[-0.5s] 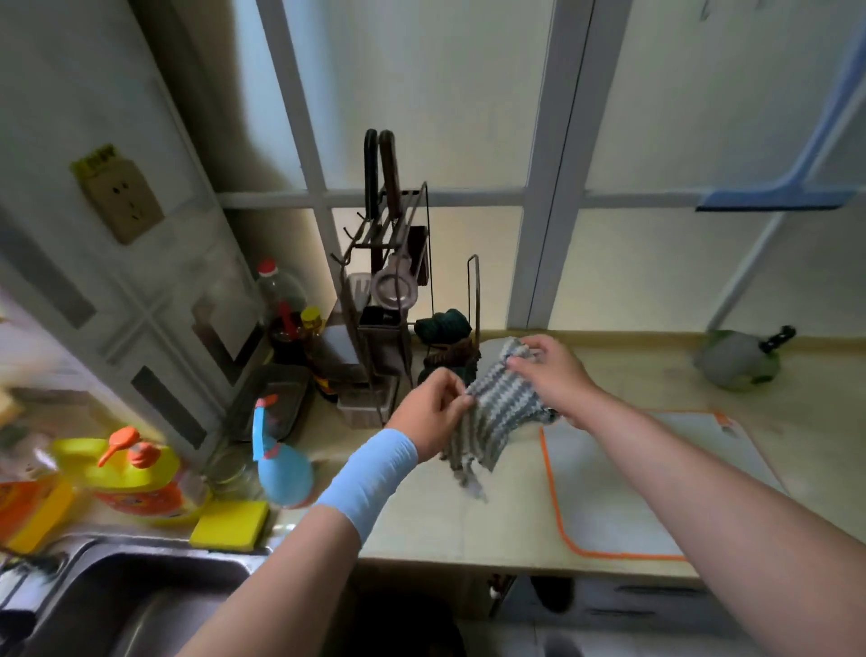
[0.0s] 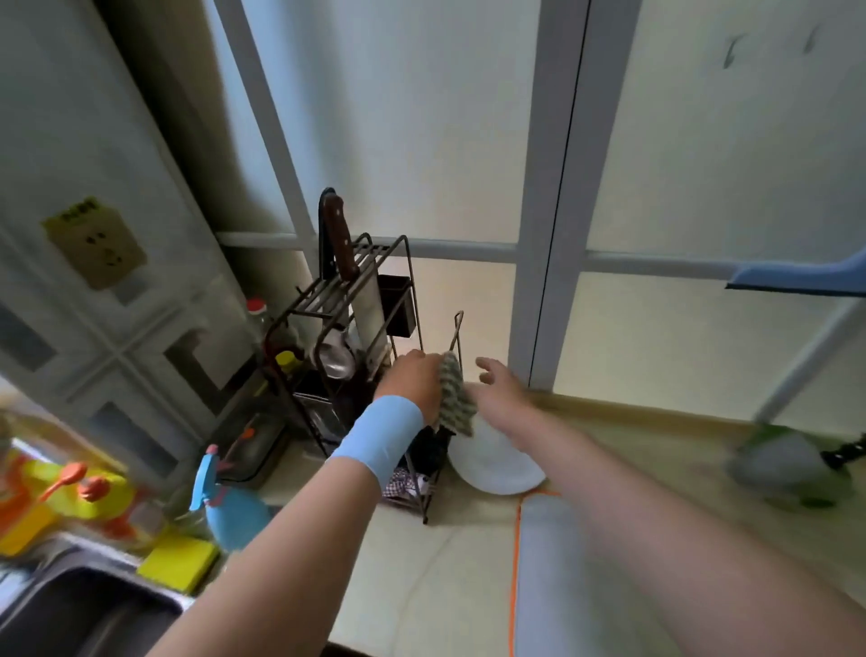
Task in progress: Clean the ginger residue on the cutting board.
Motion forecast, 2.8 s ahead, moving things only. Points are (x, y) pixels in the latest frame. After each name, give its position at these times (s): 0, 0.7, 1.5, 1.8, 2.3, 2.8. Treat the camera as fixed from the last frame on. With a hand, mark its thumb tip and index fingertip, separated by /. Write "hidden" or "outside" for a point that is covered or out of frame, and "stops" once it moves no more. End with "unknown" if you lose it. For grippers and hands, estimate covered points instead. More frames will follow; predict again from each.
green and white striped cloth: (453, 396) (434, 393) stops
cleaver with black handle: (798, 461) (798, 461) (819, 448) (791, 447) (700, 545) (702, 594)
left hand: (436, 380)/(442, 366) (590, 390)/(597, 377) (809, 472)/(803, 459) (787, 482)/(779, 457) (702, 550)/(697, 541) (715, 516)/(714, 506)
right hand: (459, 385)/(473, 362) (612, 422)/(600, 405) outside/(834, 449) (821, 458)/(818, 459) (724, 569)/(717, 555) (748, 519)/(722, 509)

